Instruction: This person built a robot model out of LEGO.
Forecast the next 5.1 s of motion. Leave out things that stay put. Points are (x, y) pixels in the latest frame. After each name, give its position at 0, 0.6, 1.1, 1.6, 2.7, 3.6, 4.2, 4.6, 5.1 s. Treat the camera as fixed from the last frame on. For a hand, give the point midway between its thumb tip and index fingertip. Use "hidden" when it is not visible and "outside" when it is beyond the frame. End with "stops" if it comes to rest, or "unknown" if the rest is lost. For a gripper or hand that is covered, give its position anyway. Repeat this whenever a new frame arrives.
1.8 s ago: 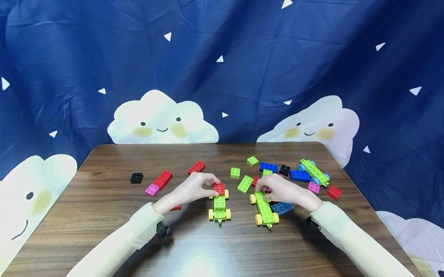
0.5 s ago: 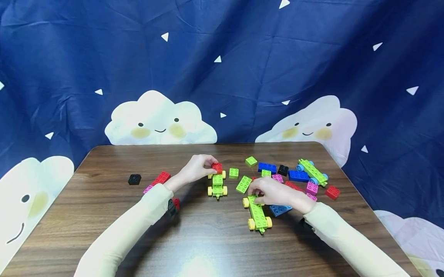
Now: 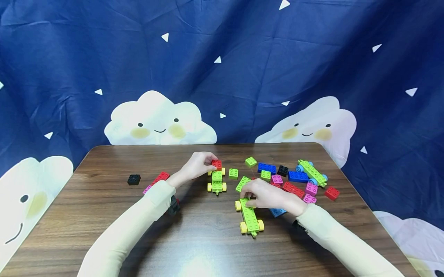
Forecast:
green car base with yellow wheels: (250, 218) (238, 218) (237, 218) (231, 216) (224, 213) stops
left hand: (222, 164) (222, 163) (221, 162) (219, 161) (222, 201) stops
right hand: (248, 202) (240, 203) (240, 203) (235, 202) (231, 199) (230, 199) (236, 193) (250, 181) (276, 172)

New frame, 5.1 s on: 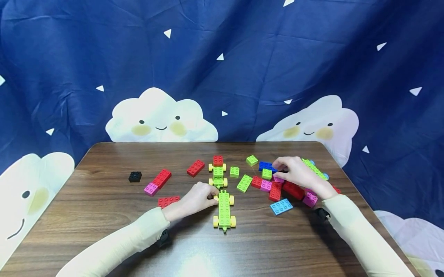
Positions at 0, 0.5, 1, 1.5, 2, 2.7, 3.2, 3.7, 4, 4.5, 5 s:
pink square brick: (278, 178) (278, 177) (277, 177) (280, 173) (256, 179) (231, 197) (226, 201) stops
right hand: (278, 171) (284, 176) (282, 177) (284, 172) (260, 179) (235, 198) (231, 201) (229, 201) stops

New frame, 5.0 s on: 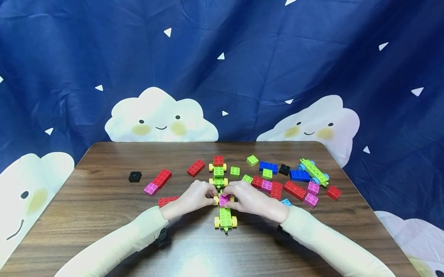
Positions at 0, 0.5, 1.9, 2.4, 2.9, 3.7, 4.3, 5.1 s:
right hand: (227, 202) (228, 201) (232, 200) (231, 201) (232, 201) (249, 177) (248, 184) (243, 182)

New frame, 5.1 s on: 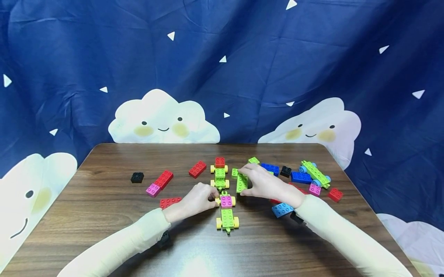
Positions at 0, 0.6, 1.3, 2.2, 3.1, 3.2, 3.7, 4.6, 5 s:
lime green flat rectangular plate: (242, 182) (230, 207) stops
right hand: (244, 183) (232, 206) (230, 207) (228, 205) (228, 205) (228, 205) (228, 205) (255, 182) (261, 182)

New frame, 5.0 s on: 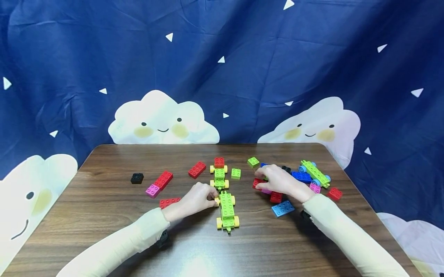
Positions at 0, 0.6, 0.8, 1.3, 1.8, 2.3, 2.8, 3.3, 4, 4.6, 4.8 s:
red square brick: (257, 184) (258, 183) (256, 182) (247, 181) (232, 192) (226, 197) stops
right hand: (260, 182) (260, 183) (259, 181) (248, 182) (235, 194) (229, 198) stops

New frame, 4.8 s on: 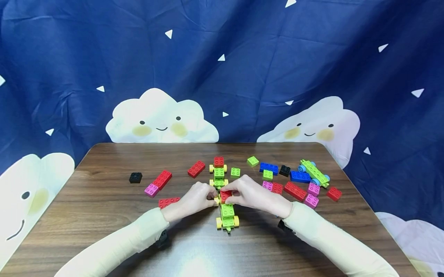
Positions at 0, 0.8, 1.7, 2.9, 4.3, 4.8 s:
right hand: (228, 196) (231, 196) (231, 196) (235, 196) (273, 202) (280, 211)

